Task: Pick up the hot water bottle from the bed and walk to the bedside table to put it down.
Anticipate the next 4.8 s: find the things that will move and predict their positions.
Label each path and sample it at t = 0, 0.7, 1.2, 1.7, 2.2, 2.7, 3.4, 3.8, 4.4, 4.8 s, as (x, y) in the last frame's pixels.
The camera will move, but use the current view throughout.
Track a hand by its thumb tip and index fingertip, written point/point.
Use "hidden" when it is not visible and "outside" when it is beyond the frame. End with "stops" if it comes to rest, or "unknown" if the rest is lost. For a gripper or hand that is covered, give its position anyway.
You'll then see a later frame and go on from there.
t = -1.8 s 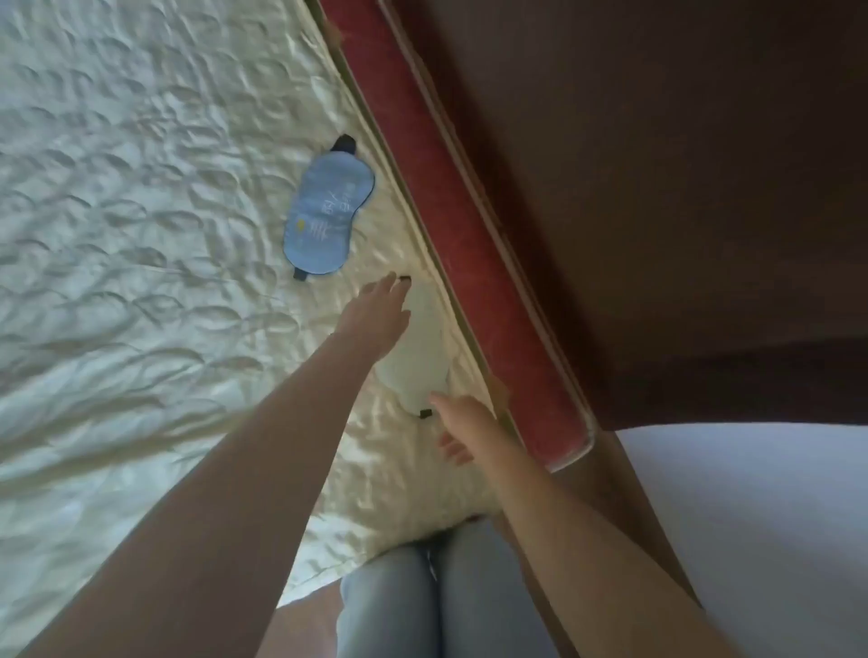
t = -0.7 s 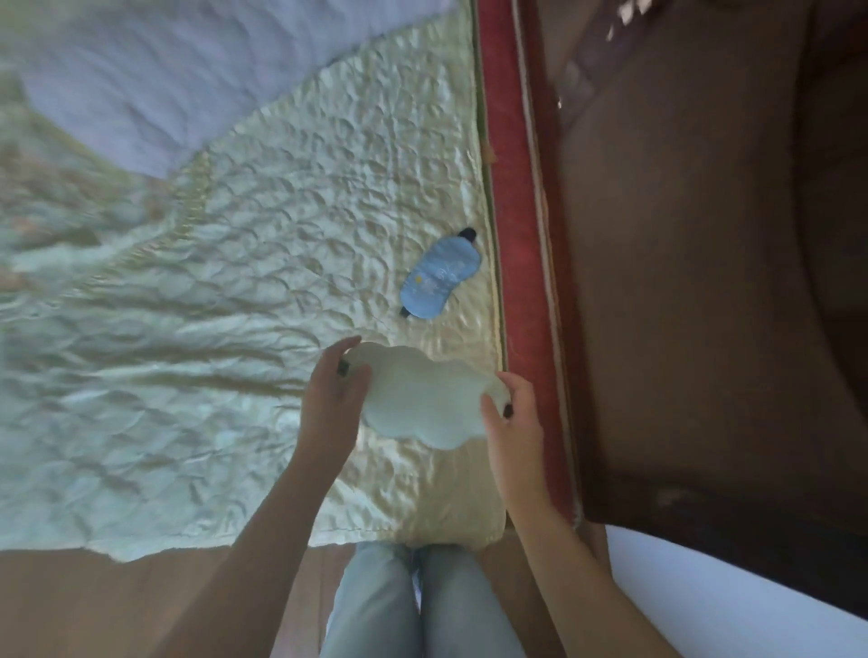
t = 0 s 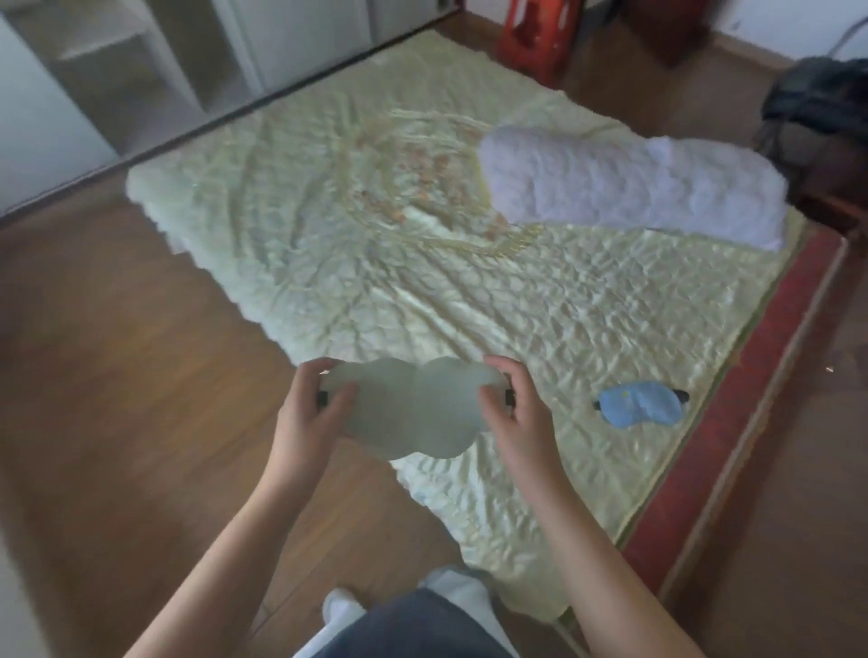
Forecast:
pale green cloud-shaped pad: (414, 404) (54, 530) (16, 356) outside outside outside outside outside outside outside
left hand: (355, 385)/(350, 366) outside outside outside outside outside outside outside outside outside
right hand: (483, 386)/(478, 361) (122, 457)/(110, 439) (67, 313)/(55, 297) outside outside outside outside outside outside outside

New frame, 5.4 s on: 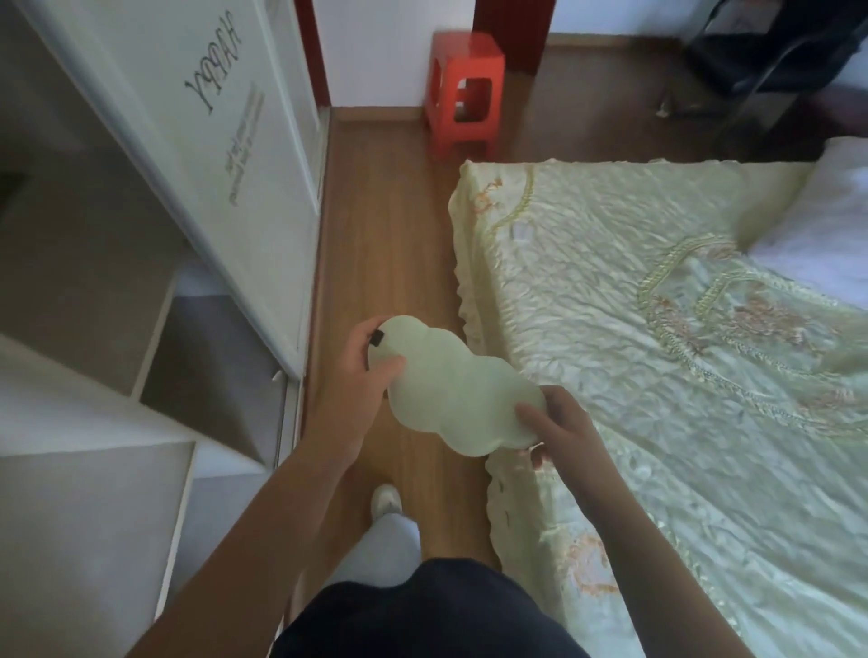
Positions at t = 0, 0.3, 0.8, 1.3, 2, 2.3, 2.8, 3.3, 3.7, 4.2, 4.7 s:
pale green cloud-shaped pad: (456, 388) (435, 288) (450, 176) (467, 86) (434, 16) (427, 3) outside outside outside outside outside
left hand: (399, 356)/(399, 317) (389, 251)/(392, 220) (415, 146)/(417, 127) (440, 58)/(443, 46) outside outside outside outside outside outside outside
right hand: (518, 404)/(517, 400) (492, 310)/(491, 309) (491, 187)/(490, 190) (501, 97)/(500, 103) (459, 27)/(458, 34) (450, 12)/(449, 17) outside outside outside outside outside

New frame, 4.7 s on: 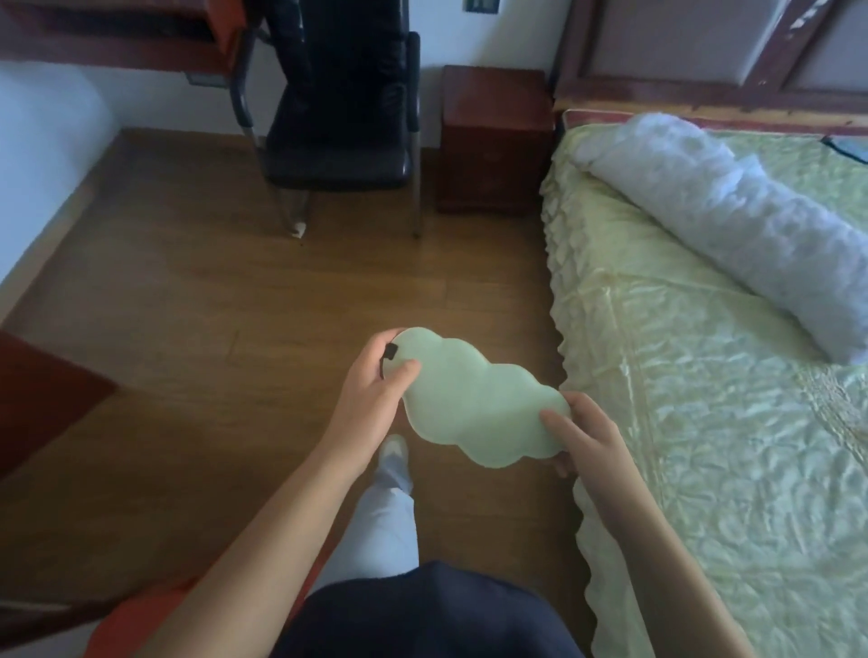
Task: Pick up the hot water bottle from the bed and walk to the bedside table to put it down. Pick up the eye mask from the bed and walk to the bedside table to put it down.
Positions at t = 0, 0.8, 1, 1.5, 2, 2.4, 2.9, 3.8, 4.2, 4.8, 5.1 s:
pale green cloud-shaped pad: (473, 399) (445, 125) (468, 92) (503, 9) outside outside (510, 59) (500, 74) stops
left hand: (416, 358)/(424, 333) (408, 100)/(412, 83) (437, 73)/(436, 56) outside outside outside (490, 56)/(485, 53) (484, 77)/(478, 75) (512, 22)/(504, 20) outside outside
right hand: (543, 412)/(534, 408) (497, 141)/(492, 136) (515, 104)/(512, 98) (540, 21)/(538, 13) outside outside (532, 59)/(533, 62) (523, 77)/(527, 73) (540, 32)/(546, 27) outside outside

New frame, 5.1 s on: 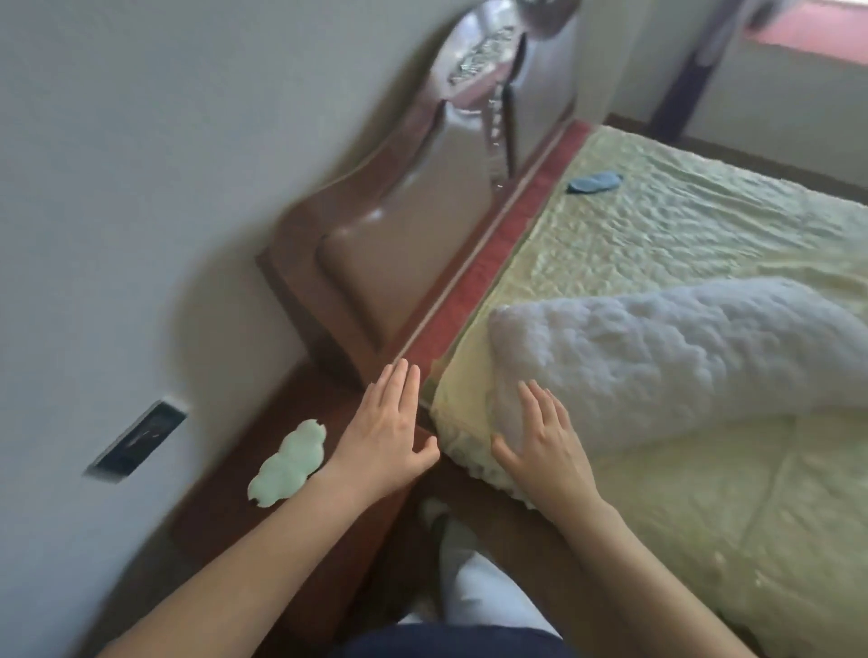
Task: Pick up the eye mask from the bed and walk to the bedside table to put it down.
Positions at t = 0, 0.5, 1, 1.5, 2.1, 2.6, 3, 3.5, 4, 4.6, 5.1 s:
left hand: (437, 436)/(413, 363) (621, 531)/(624, 435) outside unknown
right hand: (492, 433)/(522, 386) (687, 579)/(748, 533) outside unknown

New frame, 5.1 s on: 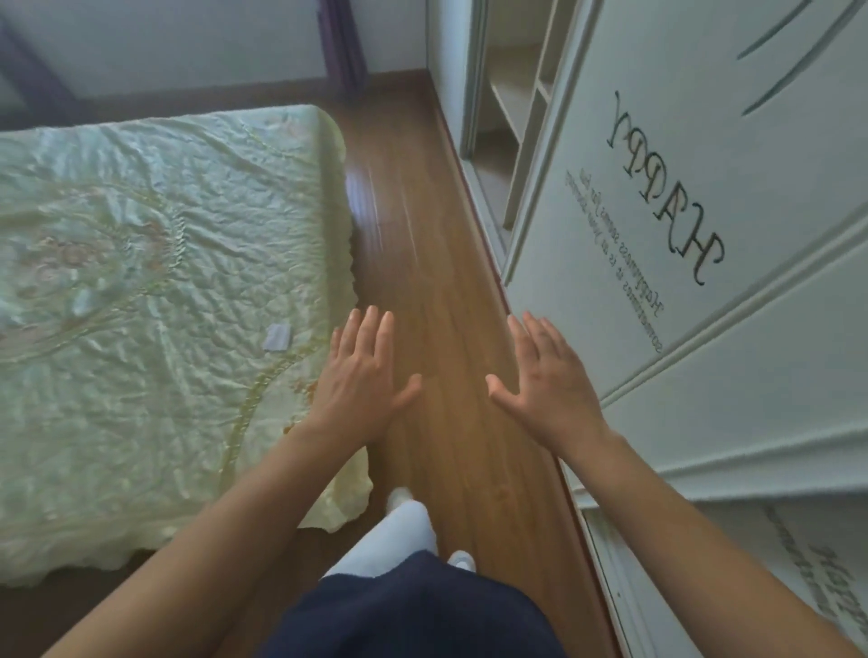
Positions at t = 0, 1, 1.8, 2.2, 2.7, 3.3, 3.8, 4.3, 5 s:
left hand: (419, 369)/(386, 303) (352, 151)/(318, 119) (352, 32)/(322, 16) outside outside outside outside outside outside
right hand: (491, 375)/(512, 315) (415, 144)/(429, 113) (392, 35)/(396, 14) outside outside outside outside outside outside

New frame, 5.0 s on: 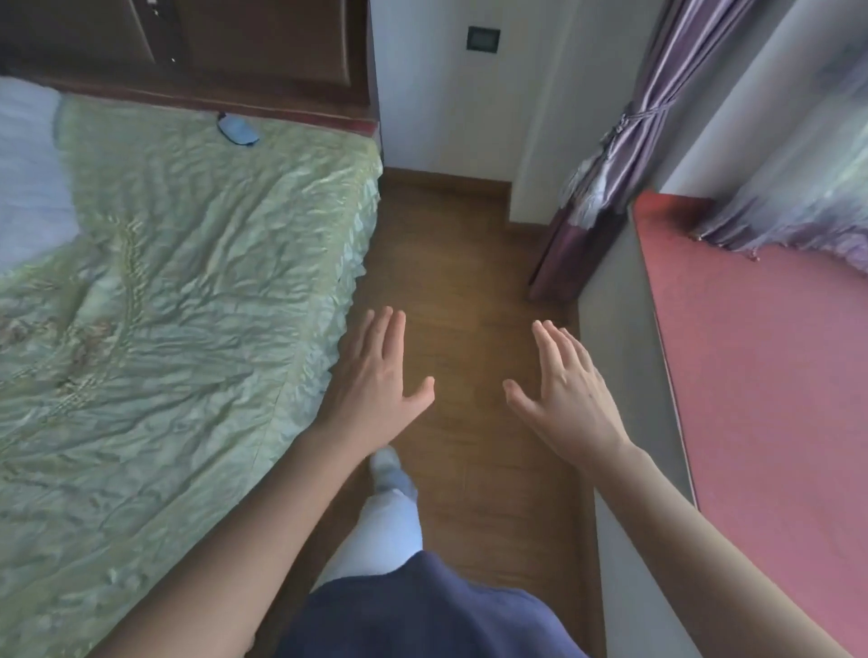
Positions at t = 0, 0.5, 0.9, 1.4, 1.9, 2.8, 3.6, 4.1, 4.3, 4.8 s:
blue eye mask with black strap: (237, 129) (237, 129) (237, 129) (237, 129) (237, 129) (237, 129) (235, 128) (241, 137) (240, 128) (253, 87)
left hand: (432, 372)/(398, 303) (418, 174)/(392, 125) (414, 111)/(392, 72) (419, 40)/(394, 16) (357, 13)/(324, 17) (241, 4)/outside (249, 129)/(229, 132) (242, 130)/(236, 137) (244, 119)/(239, 119) (237, 73)/(230, 71)
right hand: (505, 380)/(539, 319) (473, 187)/(499, 143) (458, 118)/(480, 87) (460, 39)/(470, 15) (383, 8)/outside outside (240, 112)/(226, 107) (230, 123)/(224, 122) (226, 115)/(215, 112) (247, 74)/(251, 76)

